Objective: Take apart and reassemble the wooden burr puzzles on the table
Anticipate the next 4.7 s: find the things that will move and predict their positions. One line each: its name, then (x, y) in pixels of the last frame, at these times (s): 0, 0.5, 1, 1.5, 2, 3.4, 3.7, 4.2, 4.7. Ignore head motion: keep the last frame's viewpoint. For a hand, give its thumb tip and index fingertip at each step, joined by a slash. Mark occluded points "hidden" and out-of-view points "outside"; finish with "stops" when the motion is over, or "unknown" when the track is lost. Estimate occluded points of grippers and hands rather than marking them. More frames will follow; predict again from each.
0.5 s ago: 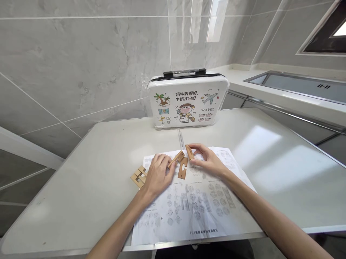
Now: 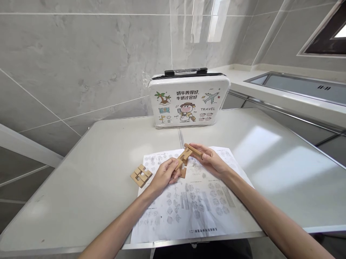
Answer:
dark wooden notched puzzle piece: (184, 157) (185, 159) (184, 162) (185, 164) (189, 165) (183, 156) (175, 149) stops
dark wooden slotted puzzle piece: (194, 150) (193, 152) (192, 157) (190, 161) (186, 167) (181, 161) (174, 156) stops
dark wooden C-shaped puzzle piece: (183, 172) (183, 172) (183, 172) (183, 172) (183, 172) (183, 172) (183, 169) (189, 152) (189, 152)
left hand: (180, 160)/(179, 168) (180, 161)/(179, 171) (182, 163)/(181, 172) (182, 165)/(177, 174) (183, 166)/(180, 175) (180, 162)/(181, 169) (177, 159)/(181, 162) stops
right hand: (202, 156)/(190, 146) (201, 161)/(189, 146) (199, 167)/(188, 148) (197, 174)/(184, 151) (193, 183)/(181, 156) (188, 181)/(181, 151) (183, 183)/(179, 155) (188, 161)/(188, 148) (195, 159)/(188, 149)

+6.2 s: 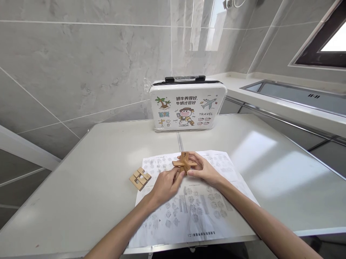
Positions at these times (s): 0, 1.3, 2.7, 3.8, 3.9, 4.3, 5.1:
dark wooden notched puzzle piece: (184, 161) (211, 144) stops
dark wooden slotted puzzle piece: (181, 164) (207, 146) hidden (209, 145) stops
dark wooden C-shaped puzzle piece: (188, 165) (214, 147) hidden (217, 148) stops
light wooden notched puzzle piece: (136, 182) (136, 182) (136, 182) (138, 179) (137, 179) (151, 174) (174, 174)
light wooden notched puzzle piece: (144, 174) (144, 174) (144, 174) (144, 172) (143, 172) (159, 169) (182, 171)
light wooden notched puzzle piece: (140, 178) (140, 178) (140, 178) (141, 176) (141, 175) (156, 171) (179, 172)
left hand: (184, 172)/(181, 180) (184, 177)/(187, 180) (184, 178)/(187, 180) (150, 179)/(137, 166) (150, 177)/(137, 165) (163, 177)/(153, 161) (181, 187)/(175, 165)
right hand: (187, 173)/(183, 154) (204, 147)/(213, 143) (200, 151)/(199, 149) (188, 165)/(185, 166) (188, 165)/(185, 167) (187, 165)/(185, 167) (184, 173)/(185, 171)

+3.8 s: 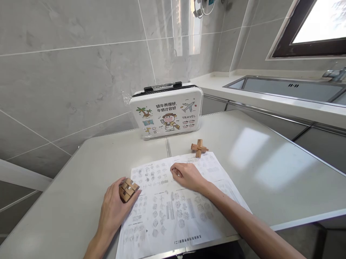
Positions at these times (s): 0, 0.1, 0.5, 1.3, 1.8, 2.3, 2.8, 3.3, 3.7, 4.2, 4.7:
light wooden notched puzzle piece: (124, 194) (124, 193) (137, 187) (160, 183) (156, 183) (155, 179) (153, 177) (157, 181) (157, 183) (152, 175) (151, 174)
light wooden notched puzzle piece: (132, 185) (131, 185) (145, 180) (169, 179) (171, 178) (169, 161) (165, 164) (157, 180) (157, 178) (152, 171) (150, 171)
light wooden notched puzzle piece: (128, 189) (128, 189) (141, 183) (164, 181) (161, 186) (161, 186) (161, 186) (161, 186) (161, 186) (161, 186) (161, 180)
left hand: (138, 191)/(126, 179) (138, 190)/(126, 179) (150, 187)/(140, 173) (169, 195)/(163, 174) (163, 195)/(160, 173) (160, 189)/(156, 169) (159, 185)/(155, 167) (163, 192)/(158, 171) (163, 196)/(158, 173) (158, 184)/(152, 168) (158, 182)/(151, 167)
right hand: (175, 172)/(173, 174) (175, 172)/(173, 174) (175, 172)/(172, 174) (171, 181)/(172, 178) (172, 186)/(174, 181) (170, 164)/(173, 164) (171, 165)/(168, 163) (162, 180)/(164, 176) (161, 180)/(164, 176) (163, 180)/(168, 177) (165, 187)/(167, 184)

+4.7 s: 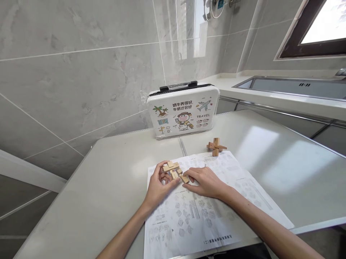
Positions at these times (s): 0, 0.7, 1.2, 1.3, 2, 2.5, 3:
light wooden notched puzzle piece: (172, 170) (177, 175) (180, 178) (180, 178) (180, 178) (184, 165) (200, 152)
light wooden notched puzzle piece: (171, 166) (174, 171) (175, 175) (175, 175) (176, 177) (181, 164) (198, 150)
light wooden notched puzzle piece: (183, 176) (184, 173) (184, 177) (184, 177) (183, 177) (187, 167) (203, 152)
left hand: (180, 178)/(170, 163) (184, 184)/(175, 166) (186, 189)/(180, 169) (187, 189)/(181, 170) (184, 190)/(179, 168) (181, 183)/(175, 163) (180, 182)/(178, 166)
right hand: (185, 183)/(187, 180) (185, 177)/(182, 172) (185, 181)/(181, 176) (185, 181)/(181, 177) (184, 175)/(186, 182) (189, 164)/(190, 173) (200, 155)/(201, 155)

